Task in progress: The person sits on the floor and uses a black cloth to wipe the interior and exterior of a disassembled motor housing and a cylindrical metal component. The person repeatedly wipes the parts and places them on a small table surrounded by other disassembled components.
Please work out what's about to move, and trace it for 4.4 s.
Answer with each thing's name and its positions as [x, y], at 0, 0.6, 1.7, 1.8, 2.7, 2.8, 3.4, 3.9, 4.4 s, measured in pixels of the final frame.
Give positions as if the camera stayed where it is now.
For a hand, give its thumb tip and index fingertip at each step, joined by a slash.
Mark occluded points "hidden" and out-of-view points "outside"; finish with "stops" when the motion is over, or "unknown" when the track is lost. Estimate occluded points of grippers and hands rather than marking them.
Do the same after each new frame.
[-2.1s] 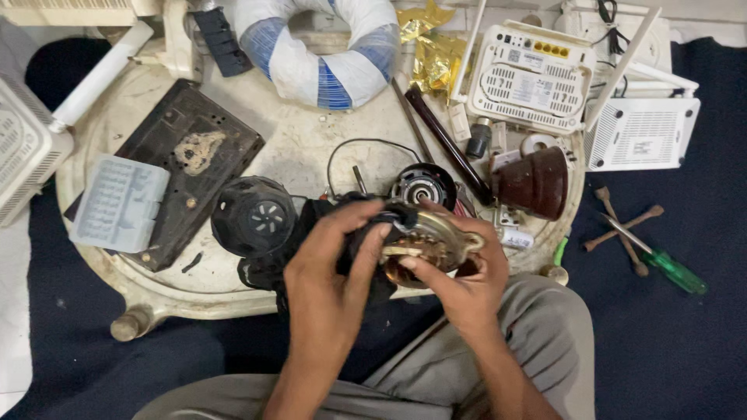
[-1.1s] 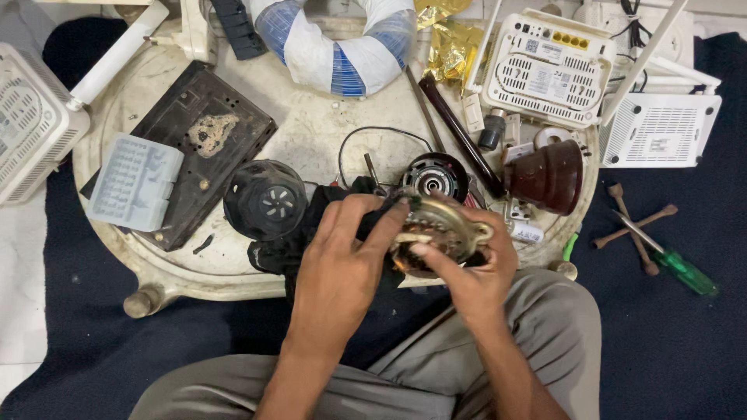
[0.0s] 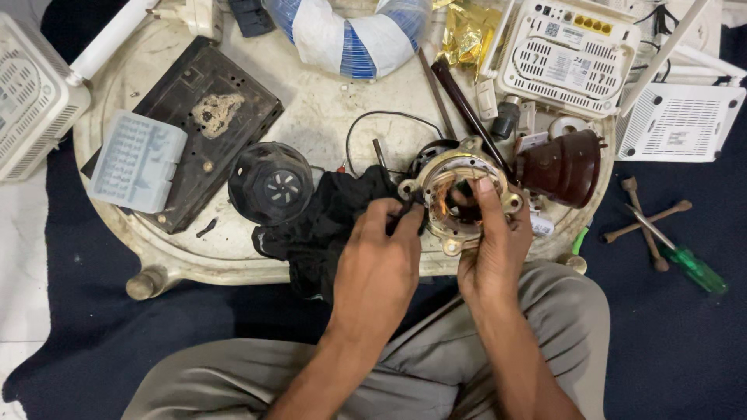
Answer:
metal motor stator with copper windings: [460, 196] [457, 189] [461, 188] [462, 188] [469, 185] [470, 185] [448, 193] [424, 193] [428, 176]
black cloth: [320, 228] [331, 226] [337, 226] [324, 226] [322, 225] [398, 235] [385, 246] [372, 250] [377, 199]
left hand: [413, 236]/[416, 208] [420, 248]/[420, 221] [427, 250]/[438, 229] [405, 228]/[410, 206] [398, 221]/[401, 202] [383, 209]/[384, 193] [391, 199]/[391, 185] [361, 194]/[361, 182] [368, 232]/[375, 202]
right hand: [487, 184]/[489, 177] [482, 180]/[497, 182] [493, 181]/[504, 187] [495, 183]/[505, 189] [503, 182]/[516, 184] [503, 182]/[518, 181] [503, 211]/[483, 159] [502, 186]/[458, 159] [491, 186]/[475, 153]

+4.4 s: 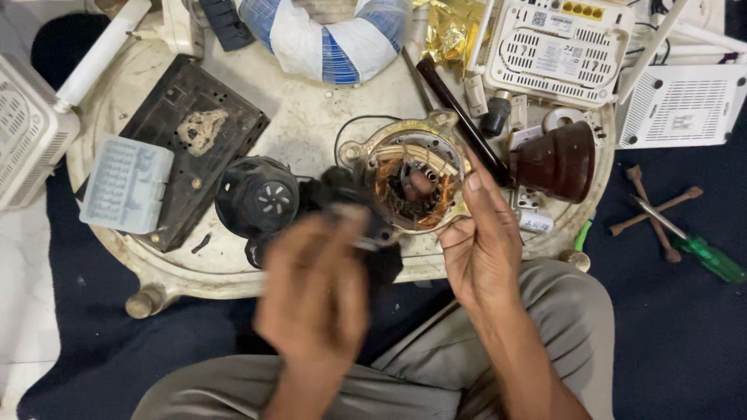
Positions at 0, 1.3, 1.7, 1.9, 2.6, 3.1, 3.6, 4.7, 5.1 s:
metal motor stator with copper windings: [412, 178] [431, 171] [429, 171] [434, 169] [436, 168] [426, 175] [419, 173] [410, 177] [423, 172]
black cloth: [350, 210] [329, 226] [312, 229] [314, 233] [325, 235] [302, 235] [322, 236] [307, 239] [311, 237]
left hand: [344, 243]/[347, 213] [411, 256]/[414, 220] [392, 239]/[400, 207] [402, 240]/[407, 211] [410, 260]/[436, 216] [378, 224]/[373, 199] [422, 248]/[431, 213] [395, 220]/[399, 187] [399, 223]/[406, 194]
right hand: [475, 186]/[460, 151] [491, 180]/[480, 145] [491, 180]/[477, 146] [493, 180]/[482, 147] [496, 174]/[480, 138] [475, 183]/[457, 163] [464, 190]/[451, 183] [463, 197]/[455, 178] [464, 209]/[470, 182]

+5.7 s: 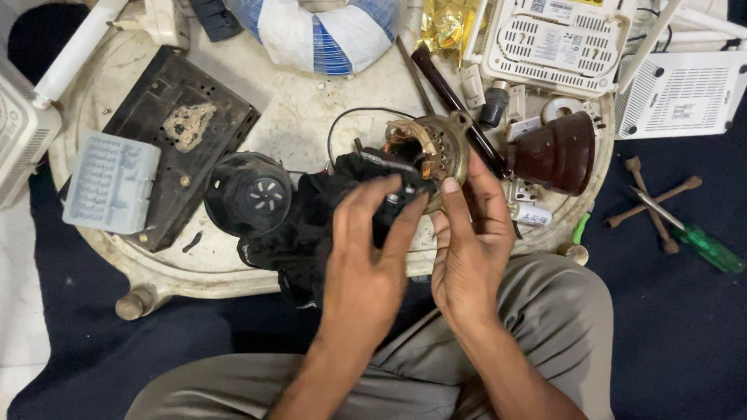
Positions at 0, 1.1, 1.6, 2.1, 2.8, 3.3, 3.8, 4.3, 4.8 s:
metal motor stator with copper windings: [427, 154] [413, 156] [431, 168] [432, 182] [439, 176] [426, 169] [411, 177] [395, 191] [419, 198]
black cloth: [315, 224] [321, 222] [305, 224] [312, 228] [300, 224] [319, 219] [301, 227] [354, 233] [367, 236]
left hand: [404, 234]/[422, 196] [413, 243]/[422, 219] [391, 215]/[395, 191] [389, 227]/[393, 176] [364, 222]/[356, 189] [424, 224]/[434, 204] [374, 224]/[389, 190] [297, 189]/[295, 166] [328, 201]/[334, 175]
right hand: [451, 188]/[464, 154] [463, 175]/[455, 152] [477, 173]/[466, 162] [484, 174]/[466, 153] [496, 175]/[490, 165] [454, 191]/[454, 179] [433, 197]/[439, 182] [425, 206]/[443, 192] [424, 222]/[480, 176]

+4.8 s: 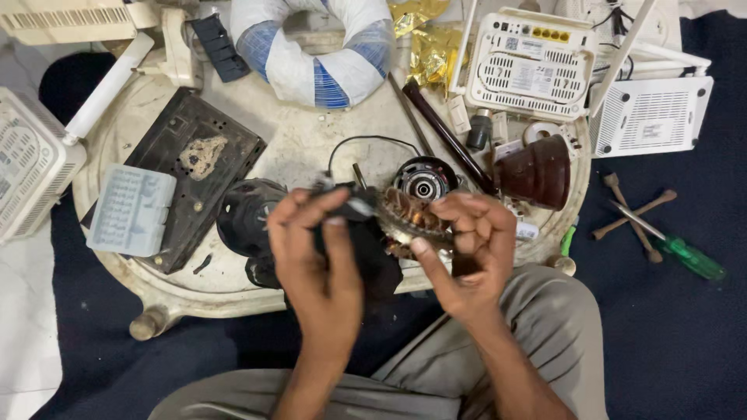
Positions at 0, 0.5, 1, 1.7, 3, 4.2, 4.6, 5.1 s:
metal motor stator with copper windings: [414, 222] [425, 236] [426, 233] [425, 214] [438, 214] [438, 260] [451, 266] [445, 268]
black cloth: [368, 257] [293, 257] [300, 253] [302, 248] [325, 247] [306, 253] [331, 249] [329, 249]
left hand: [332, 226]/[338, 203] [382, 243]/[392, 207] [374, 252]/[389, 212] [380, 251]/[389, 213] [428, 272]/[431, 249] [388, 258]/[411, 219] [431, 286]/[444, 260] [425, 288]/[434, 271]
right hand: [419, 244]/[467, 200] [410, 255]/[458, 214] [417, 241]/[465, 199] [417, 234]/[443, 185] [489, 207]/[465, 158] [474, 246]/[437, 201] [479, 242]/[432, 211] [465, 246]/[422, 216]

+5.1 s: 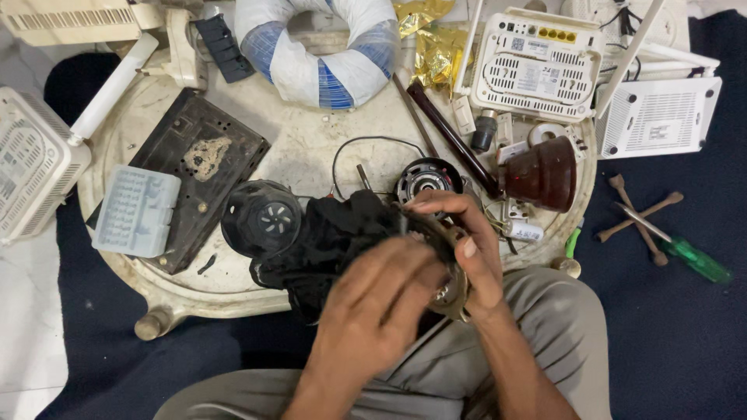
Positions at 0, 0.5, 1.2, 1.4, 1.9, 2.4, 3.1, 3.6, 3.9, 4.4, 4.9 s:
metal motor stator with copper windings: [446, 264] [434, 241] [445, 220] [458, 219] [468, 226] [453, 217] [449, 223] [451, 224] [455, 224] [449, 228] [435, 230]
black cloth: [329, 245] [331, 248] [346, 256] [347, 252] [332, 246] [330, 247] [319, 247] [310, 249] [310, 249] [318, 245] [326, 248]
left hand: [425, 284]/[435, 267] [447, 301]/[452, 279] [462, 289]/[467, 249] [444, 293]/[465, 250] [419, 272]/[429, 246] [448, 283]/[434, 255] [412, 253]/[419, 233] [401, 250]/[402, 225] [425, 252]/[403, 228] [431, 267]/[422, 255] [450, 275]/[433, 249]
right hand: [466, 241]/[424, 212] [459, 231]/[425, 207] [494, 191]/[451, 188] [518, 198]/[471, 187] [536, 195]/[470, 185] [501, 191]/[448, 178] [500, 190]/[446, 173] [494, 204]/[447, 175] [505, 205]/[457, 168] [499, 209]/[452, 171] [471, 226]/[442, 181]

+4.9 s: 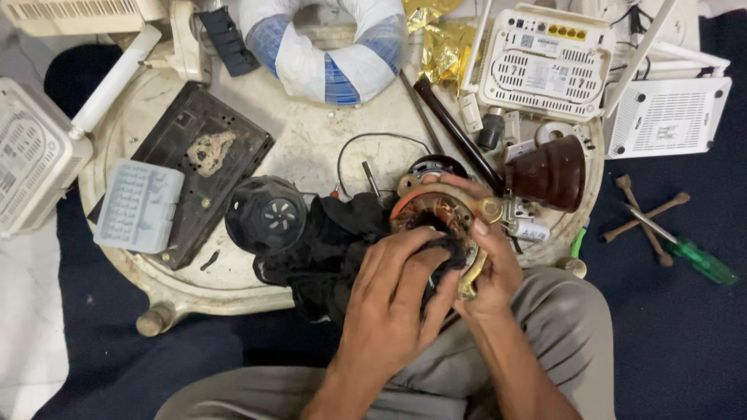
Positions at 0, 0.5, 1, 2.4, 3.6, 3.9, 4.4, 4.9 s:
metal motor stator with copper windings: [444, 228] [447, 233] [446, 231] [447, 240] [443, 243] [446, 244] stops
black cloth: [333, 245] [331, 245] [335, 242] [325, 247] [363, 211] [384, 236] [320, 236] [337, 241]
left hand: [459, 274]/[443, 248] [436, 260]/[430, 237] [444, 276]/[453, 247] [428, 271]/[437, 231] [379, 222]/[376, 200] [371, 229]/[373, 208] [395, 247]/[398, 223] [430, 277]/[440, 252]

